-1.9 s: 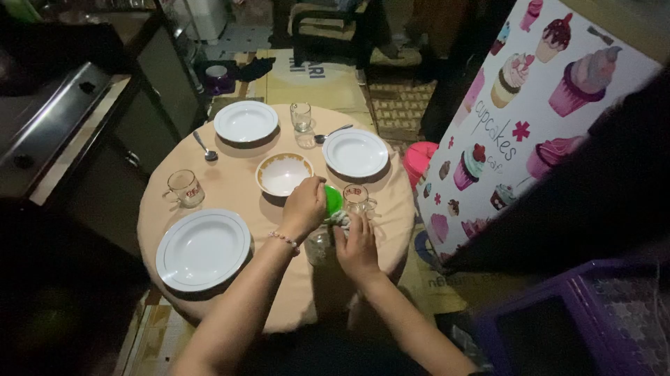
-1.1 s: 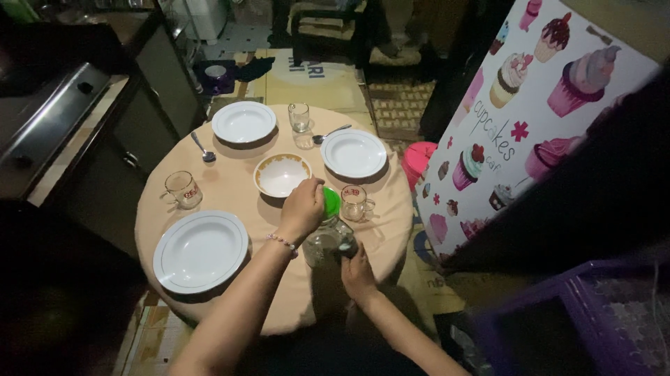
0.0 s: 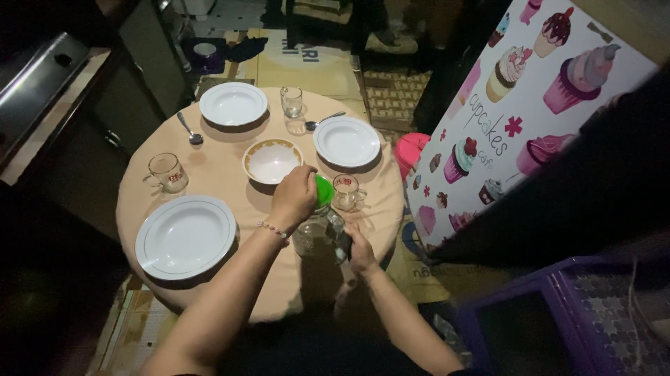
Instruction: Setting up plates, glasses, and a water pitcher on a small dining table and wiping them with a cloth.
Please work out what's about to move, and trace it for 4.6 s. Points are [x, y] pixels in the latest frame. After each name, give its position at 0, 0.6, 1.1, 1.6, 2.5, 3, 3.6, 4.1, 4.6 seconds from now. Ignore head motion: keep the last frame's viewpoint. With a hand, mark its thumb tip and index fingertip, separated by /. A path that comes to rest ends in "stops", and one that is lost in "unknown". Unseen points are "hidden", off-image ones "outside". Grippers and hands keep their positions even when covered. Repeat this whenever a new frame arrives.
light blue-green cloth: [341, 240] [323, 233] [322, 235] [321, 260] [325, 238] [327, 240] [337, 219] [336, 220] [329, 228]
right hand: [349, 226]/[335, 221] [324, 252]/[327, 238] [307, 269]/[332, 240] [306, 270]/[312, 257] [330, 227]/[314, 215] [321, 260]/[325, 224] [354, 208]/[340, 194] [331, 187]/[320, 185] [326, 200]/[310, 200]

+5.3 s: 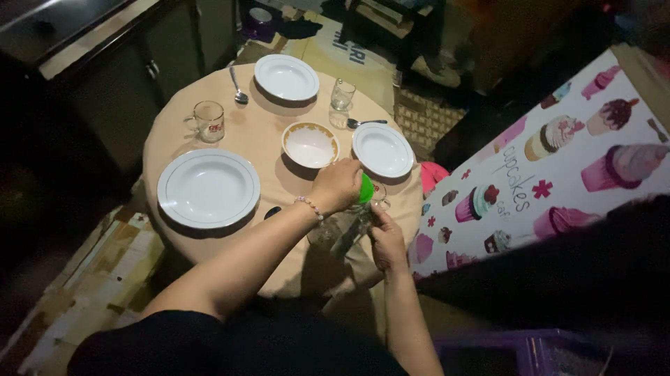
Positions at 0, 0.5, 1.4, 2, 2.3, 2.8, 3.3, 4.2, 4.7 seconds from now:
light blue-green cloth: [355, 229] [360, 221] [346, 239] [358, 222] [361, 220] [354, 224] [351, 230] [362, 226] [359, 226]
right hand: [368, 228]/[367, 202] [366, 192]/[359, 179] [358, 212]/[344, 208] [372, 191]/[357, 183] [359, 176]/[347, 175] [337, 191]/[337, 179] [337, 195]/[336, 186] [369, 207]/[363, 189] [359, 186]/[350, 179]

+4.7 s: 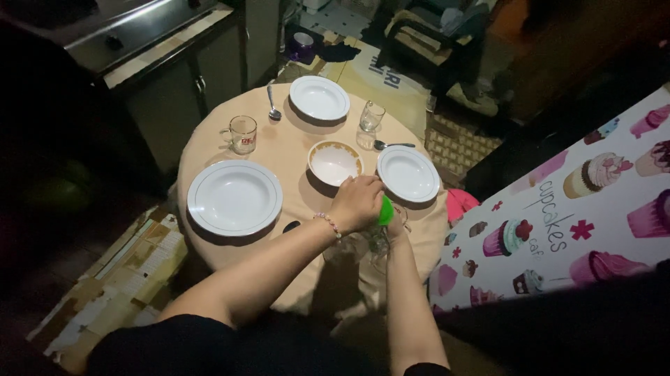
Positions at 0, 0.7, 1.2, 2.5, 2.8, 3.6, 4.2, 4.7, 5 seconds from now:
light blue-green cloth: [379, 241] [370, 250] [367, 264] [376, 249] [369, 254] [379, 244] [376, 240] [359, 257] [353, 256]
right hand: [383, 201]/[374, 193] [368, 218]/[363, 208] [383, 249]/[374, 245] [378, 219]/[375, 213] [372, 225]/[365, 218] [394, 218]/[386, 205] [382, 213]/[372, 212] [362, 275]/[352, 271] unknown

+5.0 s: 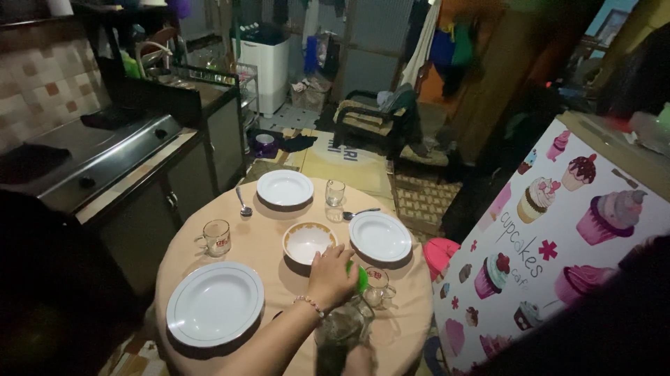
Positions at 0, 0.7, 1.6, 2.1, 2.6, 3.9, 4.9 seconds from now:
light blue-green cloth: [344, 332] [336, 333] [369, 286] [368, 293] [369, 299] [356, 272] [365, 317]

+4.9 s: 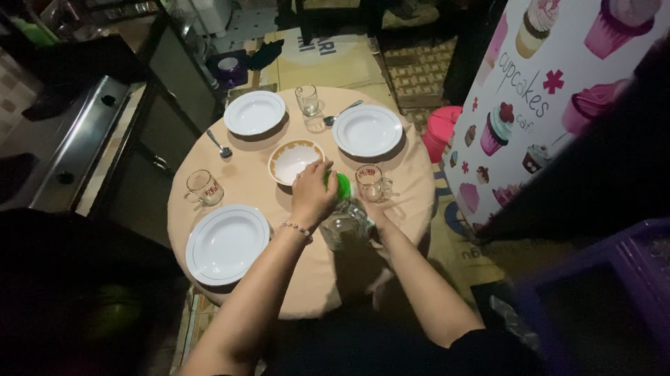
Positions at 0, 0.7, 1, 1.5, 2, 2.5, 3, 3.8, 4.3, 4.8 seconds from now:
light blue-green cloth: [362, 214] [372, 222] [340, 200] [337, 203] [350, 208] [341, 223] [320, 233] [314, 240] [337, 254] [363, 256]
right hand: [355, 188]/[339, 197] [377, 205]/[372, 211] [358, 188]/[347, 191] [335, 215]/[336, 208] [343, 227]/[338, 214] [340, 249]/[335, 238] [320, 246]/[308, 230] [311, 253]/[305, 236] [341, 265]/[326, 248] [369, 267]/[364, 263]

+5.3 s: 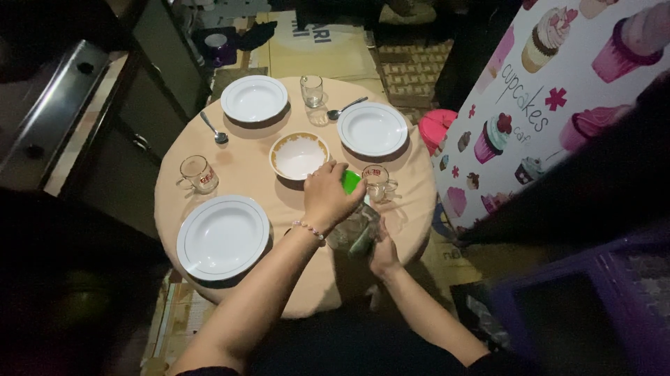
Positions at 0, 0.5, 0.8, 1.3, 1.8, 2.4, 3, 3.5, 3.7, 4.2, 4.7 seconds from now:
light blue-green cloth: [364, 234] [360, 235] [358, 236] [363, 196] [358, 210] [365, 178] [341, 189] [345, 203] [348, 208] [341, 179] [333, 203]
left hand: [363, 182]/[346, 168] [360, 181]/[342, 170] [357, 184]/[337, 172] [355, 182]/[340, 165] [365, 177]/[336, 139] [332, 150]/[296, 152] [340, 162]/[301, 150] [336, 168]/[298, 155] [338, 166]/[300, 152] [321, 181]/[287, 171] [325, 177]/[283, 166]
right hand: [382, 214]/[361, 200] [372, 226]/[355, 223] [370, 225]/[364, 219] [367, 188]/[359, 177] [361, 200]/[359, 188] [369, 160]/[357, 164] [326, 170]/[315, 184] [331, 193]/[321, 195] [336, 196]/[333, 202] [344, 168]/[324, 169] [338, 210]/[323, 210]

